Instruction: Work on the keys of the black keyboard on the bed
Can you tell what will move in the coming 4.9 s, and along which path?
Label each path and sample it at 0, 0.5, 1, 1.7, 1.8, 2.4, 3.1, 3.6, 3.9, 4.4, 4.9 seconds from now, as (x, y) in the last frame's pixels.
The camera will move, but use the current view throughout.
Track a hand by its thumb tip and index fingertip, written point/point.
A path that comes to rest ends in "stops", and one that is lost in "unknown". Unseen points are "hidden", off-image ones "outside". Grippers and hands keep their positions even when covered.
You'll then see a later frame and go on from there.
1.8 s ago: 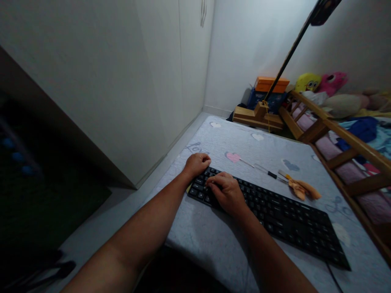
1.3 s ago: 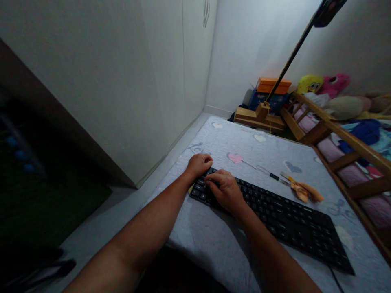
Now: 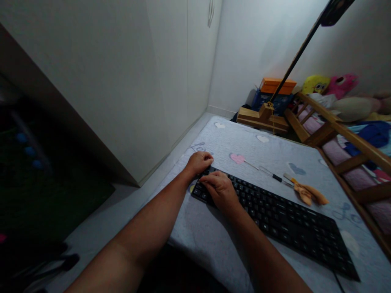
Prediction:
small cotton swab: (200, 181) (196, 186) (198, 184) (202, 186) (201, 186) (206, 188) (208, 189) (210, 184) (208, 188) (211, 183) (206, 182)
right hand: (205, 182)/(199, 182) (202, 185)/(195, 186) (203, 183)/(197, 184) (206, 186)/(201, 187) (205, 185)/(199, 186) (210, 185)/(205, 188) (213, 184)/(208, 186) (214, 182)/(209, 183) (212, 186)/(207, 187) (214, 182)/(209, 182) (210, 182)/(204, 182)

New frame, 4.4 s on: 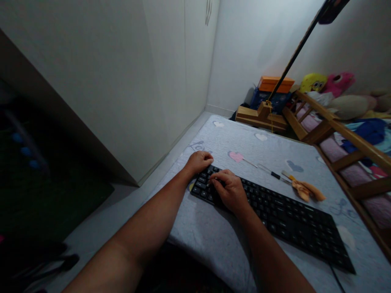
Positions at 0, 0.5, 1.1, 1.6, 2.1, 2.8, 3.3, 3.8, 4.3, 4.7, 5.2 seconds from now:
small cotton swab: (210, 181) (205, 181) (201, 179) (206, 182) (209, 182) (207, 186) (209, 181) (204, 180) (199, 180) (197, 181) (196, 184)
right hand: (214, 180)/(208, 181) (209, 180)/(203, 180) (205, 180)/(199, 180) (211, 181)/(205, 181) (213, 182)/(208, 183) (213, 182)/(208, 184) (213, 180)/(207, 181) (208, 180)/(202, 180) (204, 181)/(198, 180) (202, 182)/(195, 182) (202, 184)/(196, 185)

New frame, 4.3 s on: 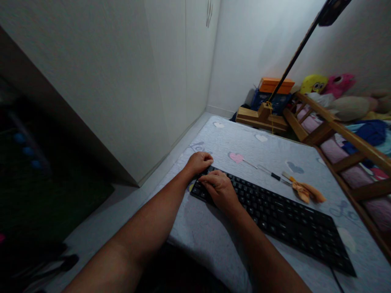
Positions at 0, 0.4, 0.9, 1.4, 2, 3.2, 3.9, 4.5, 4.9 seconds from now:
small cotton swab: (199, 181) (197, 182) (195, 185) (198, 185) (195, 186) (192, 192) (201, 191) (201, 186) (196, 186)
right hand: (204, 182)/(197, 181) (202, 183)/(195, 183) (202, 185)/(196, 186) (203, 184)/(197, 185) (200, 185)/(194, 186) (198, 189)/(192, 192) (205, 188)/(200, 192) (206, 185)/(200, 187) (201, 185)/(195, 185)

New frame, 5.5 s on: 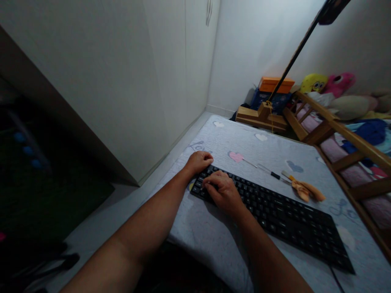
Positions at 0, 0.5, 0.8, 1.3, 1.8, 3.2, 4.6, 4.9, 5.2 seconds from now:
small cotton swab: (203, 185) (201, 187) (204, 185) (208, 190) (210, 190) (210, 192) (201, 195) (206, 195) (207, 197)
right hand: (207, 184)/(202, 187) (206, 186)/(201, 189) (209, 185)/(203, 187) (214, 187)/(208, 189) (215, 187)/(210, 189) (214, 189)/(209, 191) (208, 192)/(202, 194) (211, 192)/(205, 195) (211, 191)/(206, 195)

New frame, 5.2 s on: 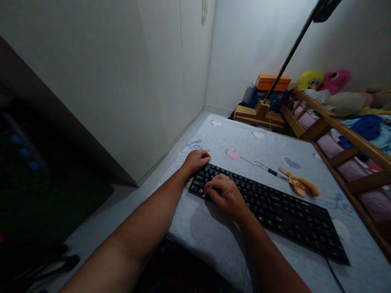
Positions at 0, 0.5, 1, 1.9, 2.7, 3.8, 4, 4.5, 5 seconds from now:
small cotton swab: (205, 194) (198, 192) (201, 185) (206, 192) (212, 190) (210, 190) (208, 190) (206, 194) (213, 197)
right hand: (209, 189)/(204, 192) (203, 189)/(198, 190) (207, 184)/(201, 185) (210, 188)/(205, 191) (217, 186)/(212, 189) (215, 188)/(209, 189) (213, 188)/(207, 190) (212, 193)/(206, 194) (217, 192)/(212, 196)

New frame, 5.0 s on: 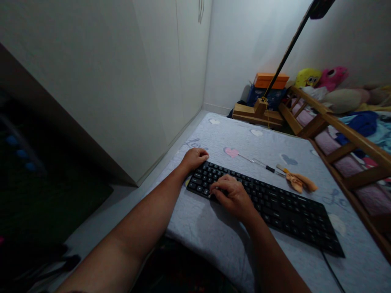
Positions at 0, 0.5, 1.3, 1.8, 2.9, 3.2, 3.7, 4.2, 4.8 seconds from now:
small cotton swab: (211, 194) (207, 194) (213, 188) (212, 192) (216, 190) (220, 191) (229, 195) (229, 196) (241, 201)
right hand: (214, 189)/(210, 193) (212, 189)/(207, 192) (218, 185)/(212, 187) (216, 188)/(211, 192) (222, 187)/(216, 189) (225, 188)/(220, 189) (237, 191)/(231, 193) (237, 193)/(230, 195) (251, 199)/(244, 201)

